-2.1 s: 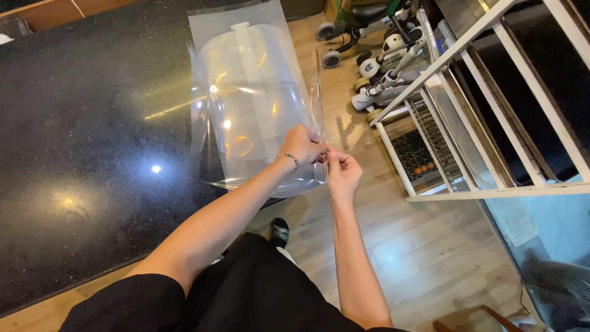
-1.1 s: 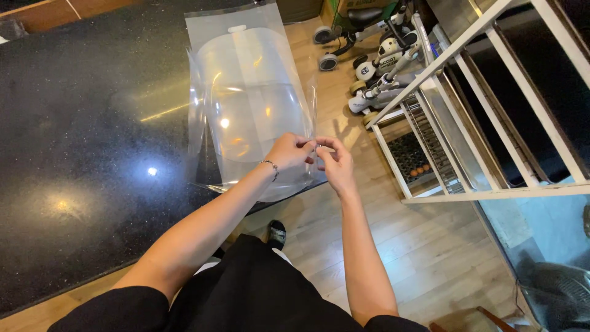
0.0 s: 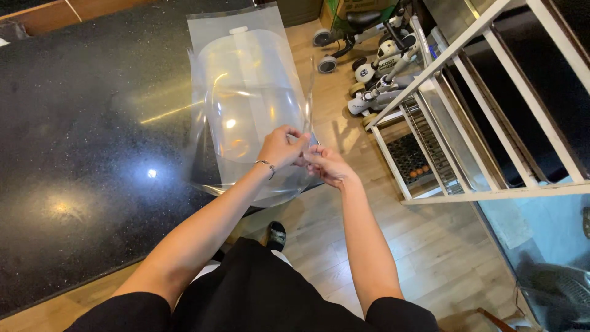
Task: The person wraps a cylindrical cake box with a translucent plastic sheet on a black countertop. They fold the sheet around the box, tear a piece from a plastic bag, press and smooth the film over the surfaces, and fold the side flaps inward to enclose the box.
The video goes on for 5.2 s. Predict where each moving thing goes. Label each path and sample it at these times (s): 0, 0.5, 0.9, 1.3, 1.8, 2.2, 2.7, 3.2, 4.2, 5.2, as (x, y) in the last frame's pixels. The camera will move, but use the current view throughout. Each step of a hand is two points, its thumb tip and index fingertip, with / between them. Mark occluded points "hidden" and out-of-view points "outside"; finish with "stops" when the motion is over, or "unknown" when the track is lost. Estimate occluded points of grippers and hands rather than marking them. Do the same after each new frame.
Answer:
clear plastic box lid sheet: (251, 135) (238, 136) (244, 136) (247, 140) (246, 133) (242, 134) (247, 134) (242, 134) (242, 137) (108, 74)
left hand: (306, 137)/(296, 139) (299, 147)/(289, 153) (281, 155)/(281, 163) (301, 113)/(298, 116) (309, 120)/(310, 127) (312, 118)/(314, 126) (316, 113)/(315, 129) (318, 117)/(314, 125) (312, 119)/(310, 119) (36, 124)/(17, 105)
right hand: (307, 152)/(310, 151) (321, 60)/(343, 34) (334, 72)/(335, 68) (316, 117)/(318, 120) (317, 113)/(319, 120) (315, 124)/(324, 120) (317, 119)/(320, 120) (325, 121)/(321, 131) (324, 129)/(326, 136) (235, 91)/(244, 51)

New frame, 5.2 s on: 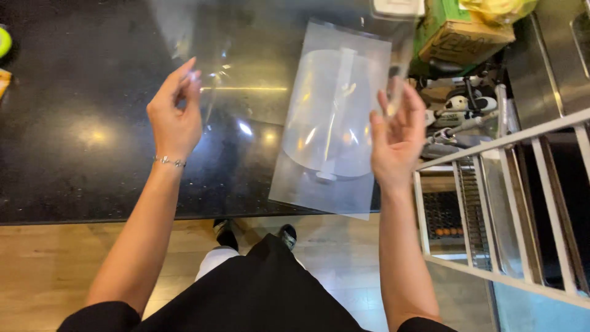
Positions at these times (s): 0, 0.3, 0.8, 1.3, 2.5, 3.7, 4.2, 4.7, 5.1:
clear plastic box lid sheet: (281, 65) (226, 100) (207, 113) (206, 107) (186, 94) (234, 126) (224, 113) (215, 97) (217, 91)
left hand: (198, 83)/(193, 62) (164, 134)/(161, 123) (88, 99)/(122, 113) (136, 105)/(140, 119) (201, 154)/(196, 143) (171, 66)/(163, 59) (163, 102)/(169, 120) (164, 134)/(170, 142) (161, 144)/(158, 147)
right hand: (376, 116)/(406, 87) (309, 133)/(319, 106) (293, 85)/(299, 103) (273, 81)/(281, 86) (230, 150)/(222, 137) (254, 48)/(263, 46) (268, 68)/(280, 87) (275, 102)/(285, 121) (297, 105)/(293, 113)

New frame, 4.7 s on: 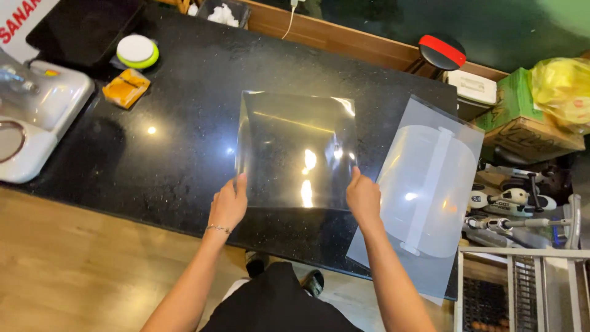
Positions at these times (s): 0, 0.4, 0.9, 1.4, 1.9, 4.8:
clear plastic box lid sheet: (297, 149) (300, 145) (292, 135) (266, 140) (156, 175) hidden
left hand: (243, 177)/(240, 180) (236, 184)/(226, 181) (250, 195)/(238, 184) (229, 218)/(203, 194) (153, 286)/(136, 281) unknown
right hand: (353, 169)/(354, 187) (376, 179)/(364, 181) (353, 188)/(351, 182) (324, 184)/(333, 174) (236, 207)/(239, 178) unknown

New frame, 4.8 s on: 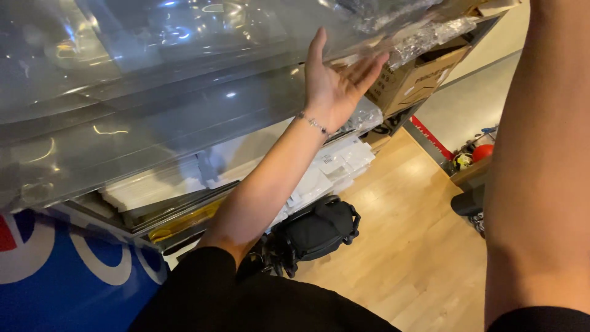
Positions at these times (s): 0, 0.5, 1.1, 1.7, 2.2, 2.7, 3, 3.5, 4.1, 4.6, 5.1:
left hand: (321, 30)/(358, 55) (297, 36)/(338, 48) (298, 102)/(322, 95) outside outside outside outside outside outside outside outside

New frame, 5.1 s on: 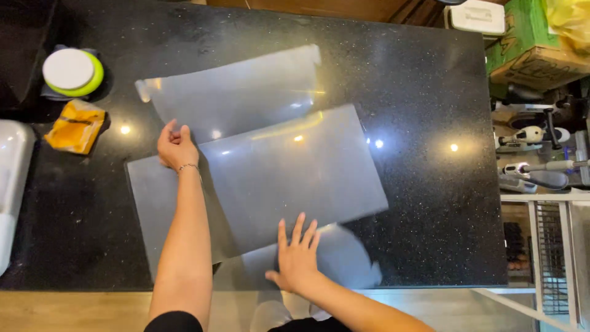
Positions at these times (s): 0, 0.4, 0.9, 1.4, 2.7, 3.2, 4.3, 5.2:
frosted plastic box blank with flaps: (263, 184) (272, 196) (278, 181) (279, 175) (277, 189) (276, 170) (285, 147) (277, 160)
left hand: (186, 128)/(176, 122) (214, 135)/(199, 123) (238, 128)/(227, 104) (260, 115)/(234, 89) (247, 139)/(214, 115) (296, 241)/(273, 190) (296, 220)/(270, 172) (302, 222)/(267, 172)
right hand: (267, 275)/(286, 221) (321, 100)/(348, 91) (322, 107)/(319, 84) (290, 111)/(315, 82) (332, 112)/(352, 97) (372, 184)/(395, 183) (294, 146)/(332, 116) (303, 255)/(329, 221)

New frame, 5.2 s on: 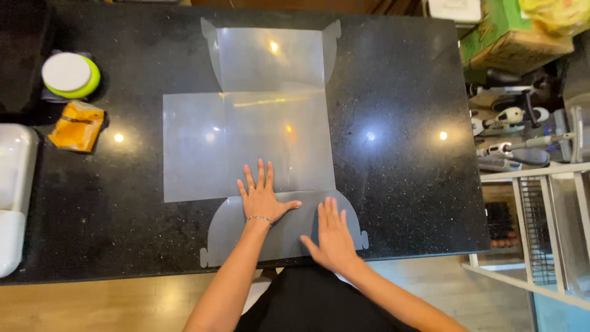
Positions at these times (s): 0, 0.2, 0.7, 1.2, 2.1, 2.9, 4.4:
frosted plastic box blank with flaps: (275, 143) (277, 143) (284, 146) (279, 141) (280, 137) (278, 140) (286, 130)
left hand: (302, 206)/(267, 161) (302, 205)/(270, 162) (304, 210)/(273, 164) (194, 168)/(149, 171) (263, 131)/(231, 92) (268, 172)/(241, 134) (232, 243)/(211, 240)
right hand: (305, 238)/(327, 204) (297, 229)/(304, 200) (323, 174)/(335, 154) (290, 184)/(302, 153) (284, 185)/(294, 151) (284, 182)/(295, 150) (359, 226)/(376, 219)

